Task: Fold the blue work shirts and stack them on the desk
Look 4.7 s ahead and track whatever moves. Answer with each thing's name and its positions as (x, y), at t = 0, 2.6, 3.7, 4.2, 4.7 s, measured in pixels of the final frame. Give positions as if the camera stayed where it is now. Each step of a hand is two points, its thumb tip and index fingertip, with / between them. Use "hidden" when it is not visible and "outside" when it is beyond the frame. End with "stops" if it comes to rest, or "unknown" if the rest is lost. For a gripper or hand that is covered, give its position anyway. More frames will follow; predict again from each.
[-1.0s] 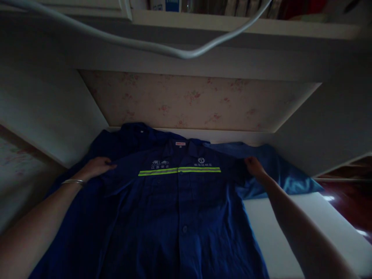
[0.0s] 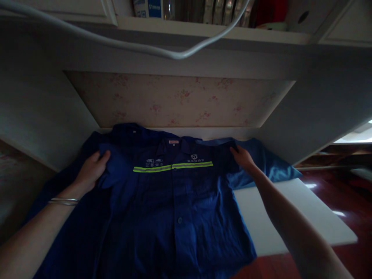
navy work shirt with two chest logos: (174, 200) (180, 242) (185, 193) (223, 158) (239, 151)
right hand: (229, 148)/(229, 150) (263, 221)/(263, 226) (222, 179)/(223, 175) (262, 140)/(259, 138) (251, 160)/(249, 153)

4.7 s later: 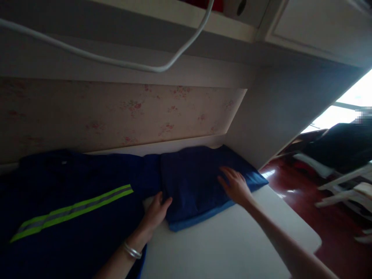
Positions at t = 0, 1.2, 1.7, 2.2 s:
navy work shirt with two chest logos: (201, 182) (204, 237) stops
royal blue work shirt with reflective stripe: (70, 232) outside outside outside
right hand: (219, 178)/(217, 169) (123, 208)/(140, 189) (149, 176)/(156, 149) (206, 185)/(210, 172)

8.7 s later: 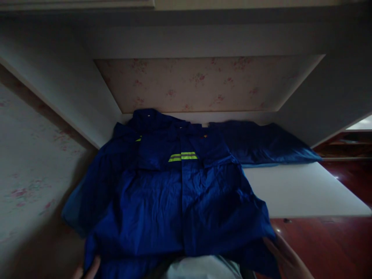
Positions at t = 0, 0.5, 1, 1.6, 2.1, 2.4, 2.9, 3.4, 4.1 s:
royal blue work shirt with reflective stripe: (181, 198) (184, 198) (189, 199) (188, 177) (191, 177) (192, 176) (208, 175) (253, 146) (289, 145)
royal blue striped work shirt with one white logo: (116, 159) (116, 159) (116, 159) (116, 159) (116, 159) (116, 159) (116, 159) (116, 159) (145, 164)

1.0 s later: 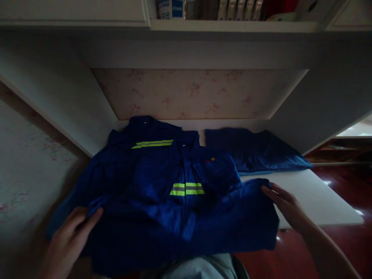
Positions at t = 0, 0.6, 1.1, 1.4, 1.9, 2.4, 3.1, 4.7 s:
royal blue work shirt with reflective stripe: (185, 209) (184, 185) (187, 186) (188, 185) (205, 184) (248, 153) (281, 152) (281, 152)
royal blue striped work shirt with one white logo: (119, 159) (119, 159) (119, 159) (119, 159) (119, 159) (119, 159) (140, 174) (178, 183)
left hand: (105, 204)/(97, 213) (141, 144)/(139, 146) (141, 170)/(139, 174) (145, 168)/(146, 174) (174, 150)/(168, 150) (206, 145)/(204, 149) (151, 204)/(153, 203) (192, 238)/(197, 233)
right hand: (258, 184)/(257, 185) (227, 140)/(228, 141) (225, 159)/(227, 159) (231, 159)/(232, 156) (262, 148)/(262, 144) (285, 130)/(289, 125) (224, 159)/(221, 155) (229, 136)/(238, 126)

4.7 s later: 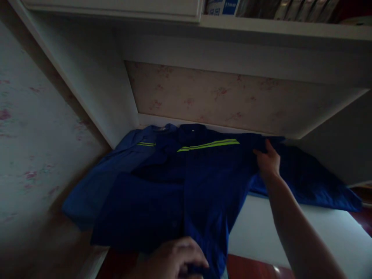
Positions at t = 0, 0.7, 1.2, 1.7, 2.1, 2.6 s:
right hand: (251, 150)/(264, 141) (261, 154)/(275, 149) (252, 147)/(253, 144) (261, 156)/(264, 152) (238, 154)/(239, 148) (240, 157)/(240, 151)

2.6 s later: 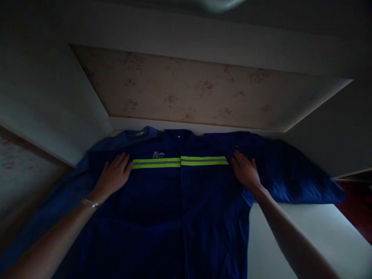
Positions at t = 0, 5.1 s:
left hand: (130, 168)/(129, 158) (104, 174)/(96, 176)
right hand: (232, 162)/(231, 154) (220, 178)/(219, 166)

